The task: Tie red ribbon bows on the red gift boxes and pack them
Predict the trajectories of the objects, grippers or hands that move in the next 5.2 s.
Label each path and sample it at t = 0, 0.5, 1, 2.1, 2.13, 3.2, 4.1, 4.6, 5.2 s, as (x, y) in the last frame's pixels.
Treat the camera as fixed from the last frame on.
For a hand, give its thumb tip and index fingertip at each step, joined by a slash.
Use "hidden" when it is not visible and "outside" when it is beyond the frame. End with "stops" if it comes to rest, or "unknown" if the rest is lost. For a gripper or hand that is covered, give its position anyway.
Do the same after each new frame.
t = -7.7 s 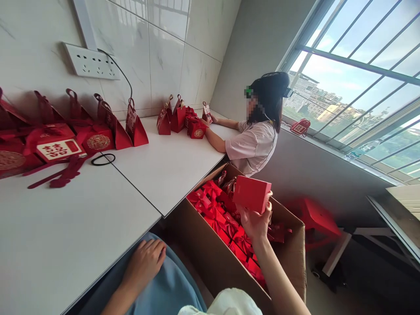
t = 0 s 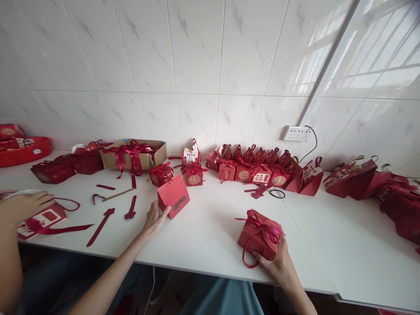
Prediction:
square red gift box with ribbon bow and cord handle: (261, 236) (260, 236) (261, 235) (259, 236) (259, 236) (260, 237) (229, 250) (226, 249) (231, 246)
red tent-shaped gift box with window: (174, 196) (177, 192) (177, 192) (177, 192) (177, 192) (160, 206) stops
small red hexagonal gift box with bow: (161, 174) (164, 179) (167, 185) (160, 184) stops
small red gift box with gold emblem and bow: (194, 175) (194, 175) (194, 175) (190, 174) (190, 173) (184, 187) stops
right hand: (255, 247)/(269, 232) (255, 246)/(268, 228) (255, 248)/(266, 227) (256, 246)/(268, 231) (256, 246)/(268, 231) (256, 249)/(269, 228) (268, 251)/(251, 231) (243, 233)/(245, 232) (309, 218)/(315, 222)

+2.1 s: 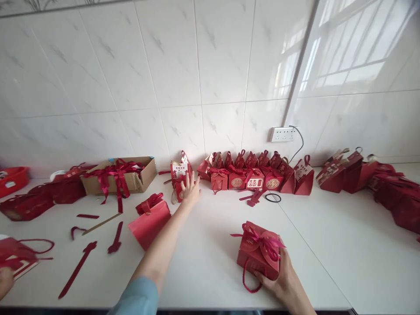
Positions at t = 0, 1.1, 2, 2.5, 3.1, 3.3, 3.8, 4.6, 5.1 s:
square red gift box with ribbon bow and cord handle: (260, 251) (261, 252) (227, 277) (224, 277) (227, 275) (208, 285) (207, 292) (206, 287) (207, 284)
red tent-shaped gift box with window: (150, 226) (139, 241) (148, 234) stops
small red gift box with gold emblem and bow: (180, 189) (174, 207) stops
left hand: (200, 191)/(201, 180) (172, 234)/(160, 222) (192, 269)/(198, 270) (199, 270)/(194, 289) (141, 255)/(140, 265) (142, 243)/(144, 253) (200, 271)/(200, 267) (197, 267)/(199, 274) (200, 269)/(201, 267)
right hand: (258, 264)/(269, 243) (258, 267)/(270, 241) (268, 276)/(249, 250) (240, 255)/(243, 252) (307, 229)/(314, 231) (295, 221)/(296, 221) (211, 269)/(206, 271) stops

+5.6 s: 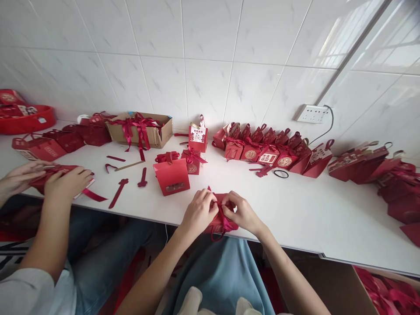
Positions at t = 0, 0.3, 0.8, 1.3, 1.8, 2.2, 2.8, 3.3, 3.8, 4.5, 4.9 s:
left hand: (212, 203)/(215, 205) (215, 202)/(218, 205) (218, 202)/(220, 204) (220, 201)/(221, 205) (217, 200)/(219, 203) (219, 204)/(221, 203) (211, 189)/(212, 189) (184, 185)/(184, 191) (170, 189)/(169, 193) (174, 169)/(173, 183) (200, 171)/(199, 168)
right hand: (226, 208)/(224, 209) (224, 208)/(224, 210) (228, 205)/(228, 207) (229, 204)/(231, 209) (227, 206)/(228, 207) (237, 203)/(240, 209) (253, 202)/(252, 203) (288, 204)/(287, 201) (280, 197)/(283, 196) (279, 181)/(286, 175) (258, 171)/(258, 176)

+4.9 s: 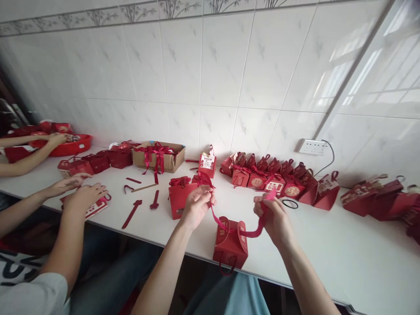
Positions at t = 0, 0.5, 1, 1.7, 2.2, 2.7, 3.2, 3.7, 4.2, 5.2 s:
left hand: (212, 194)/(211, 191) (227, 193)/(225, 188) (226, 191)/(228, 188) (247, 189)/(244, 187) (243, 186)/(243, 187) (244, 191)/(241, 188) (247, 186)/(243, 192) (244, 188)/(242, 194) (246, 206)/(247, 209) (211, 201)/(212, 206)
right hand: (262, 197)/(264, 202) (248, 188)/(253, 195) (264, 190)/(250, 187) (247, 194)/(240, 168) (252, 188)/(250, 185) (251, 187)/(251, 185) (251, 186)/(250, 188) (249, 212)/(243, 212) (244, 210)/(243, 198) (274, 206)/(272, 204)

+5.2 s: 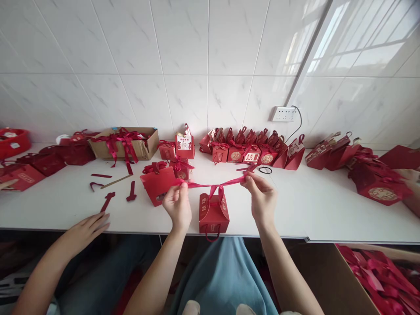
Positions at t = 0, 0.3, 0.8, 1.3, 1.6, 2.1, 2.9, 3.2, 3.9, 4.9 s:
left hand: (185, 183)/(188, 188) (170, 193)/(170, 197) (174, 211)/(169, 207) (202, 207)/(194, 217) (201, 208)/(190, 216) (200, 208)/(190, 218) (204, 207)/(202, 212) (202, 204)/(204, 205) (211, 199)/(216, 205) (212, 202)/(212, 206)
right hand: (248, 176)/(246, 175) (266, 193)/(268, 193) (258, 213)/(264, 209) (230, 203)/(234, 214) (233, 204)/(239, 212) (235, 207)/(237, 215) (217, 201)/(213, 200) (215, 201)/(216, 197) (216, 201)/(210, 203) (218, 199)/(223, 203)

